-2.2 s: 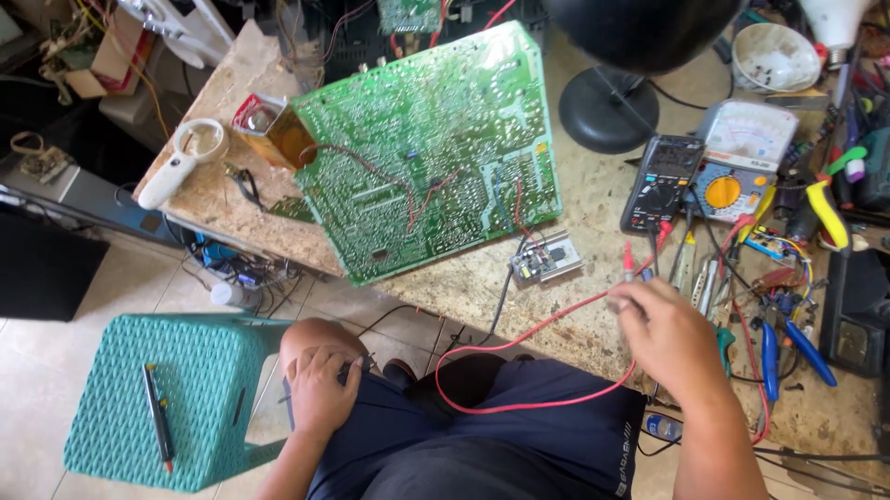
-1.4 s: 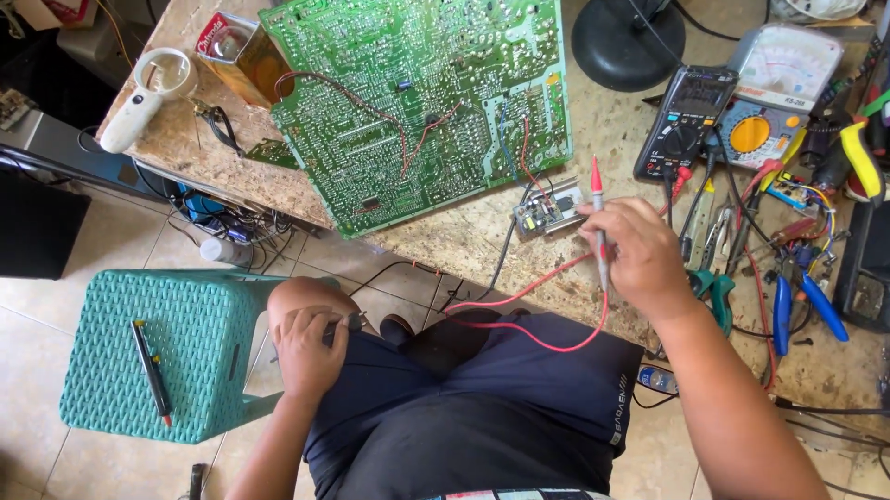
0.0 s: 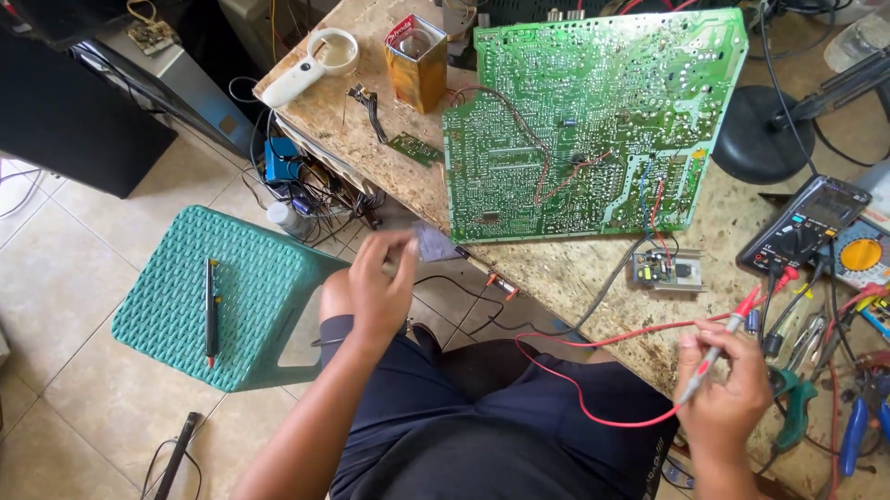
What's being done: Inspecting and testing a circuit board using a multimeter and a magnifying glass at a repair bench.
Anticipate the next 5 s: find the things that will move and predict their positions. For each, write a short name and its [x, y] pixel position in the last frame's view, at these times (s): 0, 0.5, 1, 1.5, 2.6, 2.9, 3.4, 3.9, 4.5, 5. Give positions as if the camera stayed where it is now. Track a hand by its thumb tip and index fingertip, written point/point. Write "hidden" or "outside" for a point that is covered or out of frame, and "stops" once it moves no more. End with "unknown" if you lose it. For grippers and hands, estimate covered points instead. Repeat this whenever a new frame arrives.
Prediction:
red and grey multimeter probe: [712, 354] [696, 347] [703, 338] [712, 331] [703, 334] [702, 333] stops
white magnifying glass: [310, 67] [310, 67] [310, 67] [310, 67] [228, 85] [371, 154] [413, 187] [447, 188] [436, 203] [427, 207]
left hand: [412, 244]/[412, 238] [458, 164]/[448, 160] [322, 216]/[307, 175] [224, 306]/[189, 310] [243, 111]/[223, 107] [374, 177]/[344, 153] [410, 207]/[385, 181] [432, 206]/[416, 178] [425, 222]/[403, 197] [418, 228]/[395, 202]
right hand: [690, 338]/[706, 338] [675, 332]/[687, 331] [699, 331]/[697, 314] [691, 324]/[703, 319] [685, 326]/[698, 319] [684, 324]/[697, 318] [682, 326]/[693, 321] [681, 325]/[693, 319] stops

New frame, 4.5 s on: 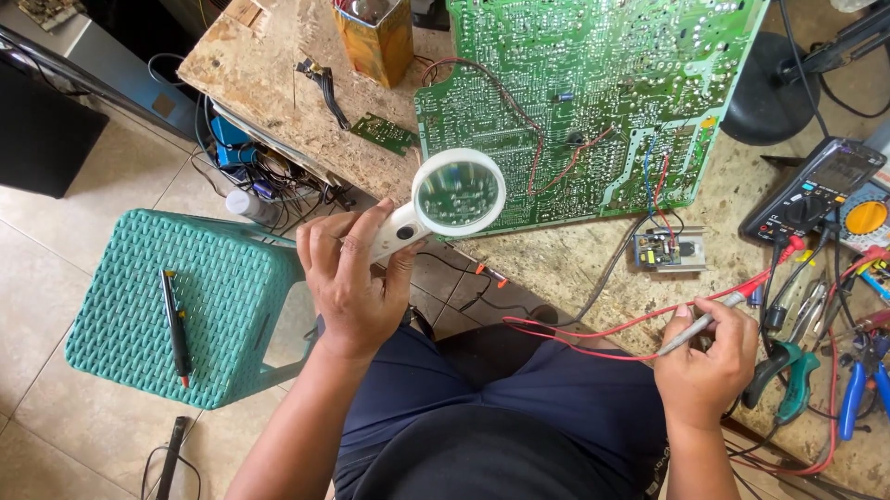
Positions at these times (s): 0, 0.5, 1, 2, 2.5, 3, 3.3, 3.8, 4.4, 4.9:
white magnifying glass: [424, 212] [413, 219] [409, 222] [408, 228] [408, 225] [405, 228] [406, 231] [407, 247] [411, 262] [415, 266]
left hand: [413, 234]/[383, 208] [405, 242]/[374, 214] [406, 244]/[372, 215] [404, 250]/[372, 220] [404, 247]/[372, 217] [401, 254]/[370, 221] [404, 254]/[372, 224] [399, 267]/[374, 238] [399, 279]/[379, 254] [407, 283]/[384, 254]

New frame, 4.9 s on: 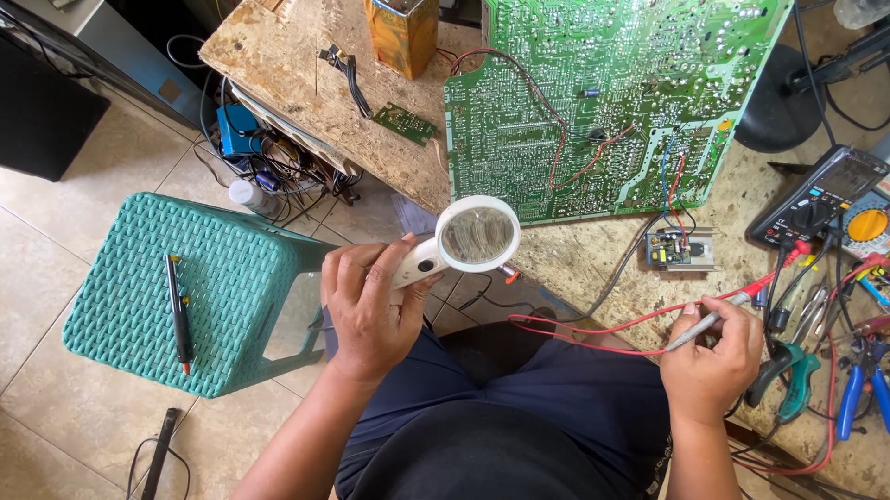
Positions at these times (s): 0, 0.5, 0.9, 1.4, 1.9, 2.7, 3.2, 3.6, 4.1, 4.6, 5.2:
red and grey multimeter probe: [715, 317] [715, 317] [715, 350] [694, 218] [682, 212] [683, 213] [676, 217] [683, 237] [749, 331] [771, 348] [767, 346]
white magnifying glass: [442, 251] [474, 265] [327, 196] [342, 262] [351, 251] [349, 249] [313, 237] [245, 123] [271, 39] [262, 41] [262, 41]
left hand: [431, 269]/[410, 240] [457, 283]/[442, 252] [346, 217]/[306, 202] [357, 284]/[334, 278] [365, 273]/[342, 267] [366, 267]/[343, 268] [333, 257]/[309, 258] [263, 143]/[226, 145] [283, 48]/[243, 44] [353, 35]/[346, 22] [443, 38]/outside
right hand: [696, 309]/[708, 301] [698, 306]/[708, 302] [702, 332]/[695, 312] [689, 216]/[686, 200] [675, 212]/[673, 200] [680, 213]/[670, 200] [667, 217]/[659, 202] [671, 235]/[666, 217] [730, 325]/[746, 317] [764, 341]/[767, 331] [759, 334]/[761, 325]

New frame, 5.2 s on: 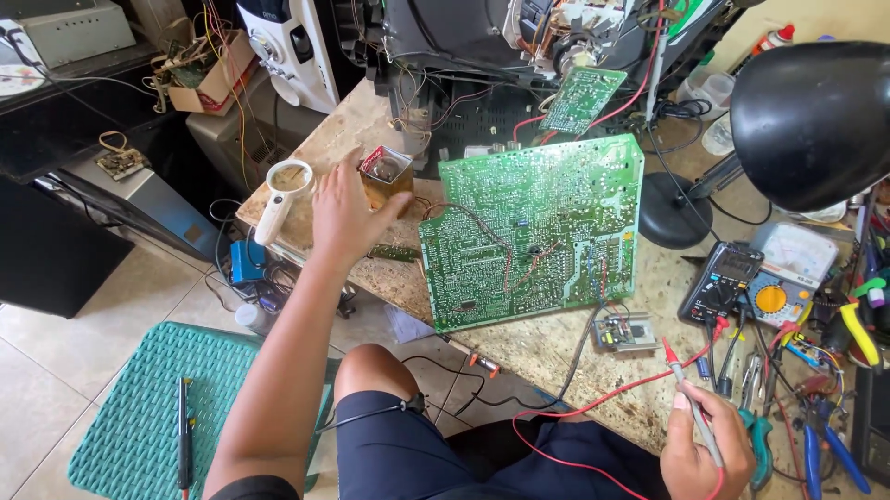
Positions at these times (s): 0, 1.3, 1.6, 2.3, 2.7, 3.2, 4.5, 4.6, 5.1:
red and grey multimeter probe: [693, 403] [679, 274] [688, 296] [702, 330] [633, 355] [624, 335] [615, 327] stops
left hand: [412, 193]/[356, 148] [431, 309]/[428, 292] [430, 312]/[424, 290] [386, 390]/[377, 382] stops
right hand: [685, 393]/[684, 386] [656, 290]/[659, 278] [662, 340]/[674, 310] [673, 356]/[671, 338] [629, 362]/[626, 349] [620, 341]/[619, 329] [612, 335]/[606, 323] stops

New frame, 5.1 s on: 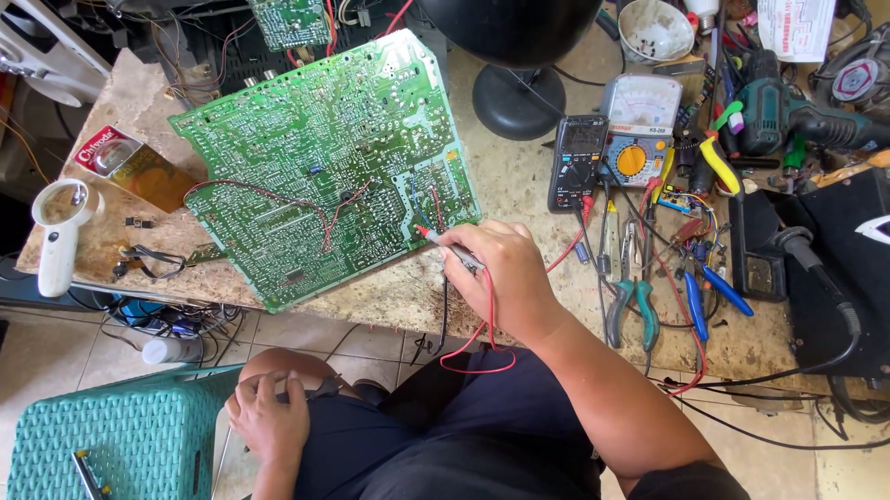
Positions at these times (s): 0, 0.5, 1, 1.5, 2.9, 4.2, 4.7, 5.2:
red and grey multimeter probe: [449, 247] [444, 247] [448, 237] [454, 224] [456, 222] [532, 144] [526, 148] [500, 176]
right hand: [449, 258]/[441, 248] [443, 258]/[437, 248] [438, 247]/[434, 239] [447, 233]/[439, 224] [446, 227]/[440, 222] [516, 149]/[503, 146] [511, 152]/[498, 151] [488, 183]/[483, 164]

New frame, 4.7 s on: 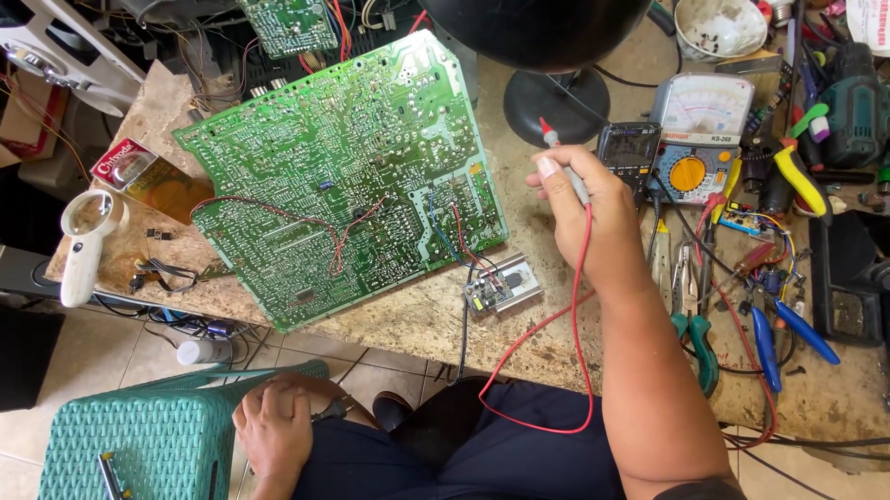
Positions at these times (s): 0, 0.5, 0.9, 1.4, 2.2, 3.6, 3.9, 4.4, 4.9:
red and grey multimeter probe: [565, 162] [532, 197] [469, 238] [484, 244] [472, 245] [470, 245] [465, 247] [459, 255] [456, 255]
black power plug with cord: [334, 408] [333, 410] [336, 409] [337, 408] [316, 409] [159, 348] [163, 338] [161, 333] [158, 339]
left hand: [300, 393]/[290, 382] [300, 396]/[288, 384] [302, 394]/[291, 384] [308, 395]/[305, 388] [329, 411]/[324, 397] [166, 340]/[158, 338] [175, 337]/[163, 332] [177, 325]/[163, 326] [175, 326]/[171, 333]
right hand: [546, 168]/[532, 166] [517, 206]/[512, 182] [464, 251]/[459, 235] [480, 249]/[477, 245] [468, 250]/[464, 249] [463, 245]/[466, 245] [458, 249]/[458, 243] [456, 258]/[452, 259] [454, 258]/[452, 261]

